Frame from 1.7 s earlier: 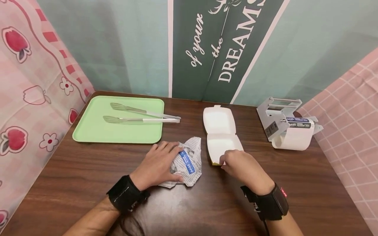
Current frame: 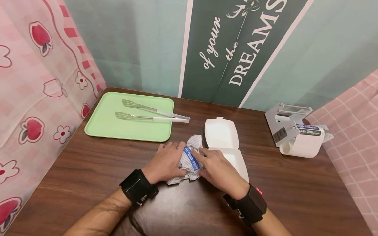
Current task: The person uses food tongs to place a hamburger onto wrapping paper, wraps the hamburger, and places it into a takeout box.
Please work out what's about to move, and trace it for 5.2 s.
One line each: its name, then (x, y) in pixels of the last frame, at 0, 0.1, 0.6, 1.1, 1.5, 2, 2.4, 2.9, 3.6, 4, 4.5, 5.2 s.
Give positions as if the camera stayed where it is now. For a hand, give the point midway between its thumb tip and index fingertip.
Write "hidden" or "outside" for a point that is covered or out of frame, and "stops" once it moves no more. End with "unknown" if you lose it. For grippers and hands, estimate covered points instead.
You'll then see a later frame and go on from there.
hamburger wrapped in newsprint-pattern paper: (187, 160) (188, 159) (201, 160) (226, 160) (232, 164) (234, 167) (231, 168) (224, 168) (213, 165) (212, 166) (208, 166) (208, 165)
white and yellow clamshell takeout box: (224, 149) (224, 149) (224, 149) (224, 149) (224, 149) (224, 149) (224, 153) (221, 153) (211, 151) (210, 151) (207, 151) (207, 151)
left hand: (189, 161) (189, 160) (203, 159) (228, 160) (235, 163) (238, 166) (231, 164) (220, 167) (210, 165) (208, 169) (205, 169) (203, 169)
right hand: (197, 164) (196, 164) (212, 165) (238, 167) (244, 169) (245, 172) (244, 172) (236, 176) (222, 174) (220, 173) (216, 175) (223, 172)

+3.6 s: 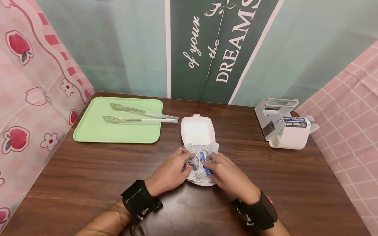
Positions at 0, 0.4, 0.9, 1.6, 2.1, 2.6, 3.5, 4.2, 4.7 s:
left hand: (197, 163) (196, 167) (192, 167) (190, 167) (191, 167) (190, 167) (193, 167) (188, 164) (186, 162)
right hand: (209, 170) (208, 170) (203, 172) (211, 169) (209, 169) (214, 146) (218, 143) (216, 148) (216, 152)

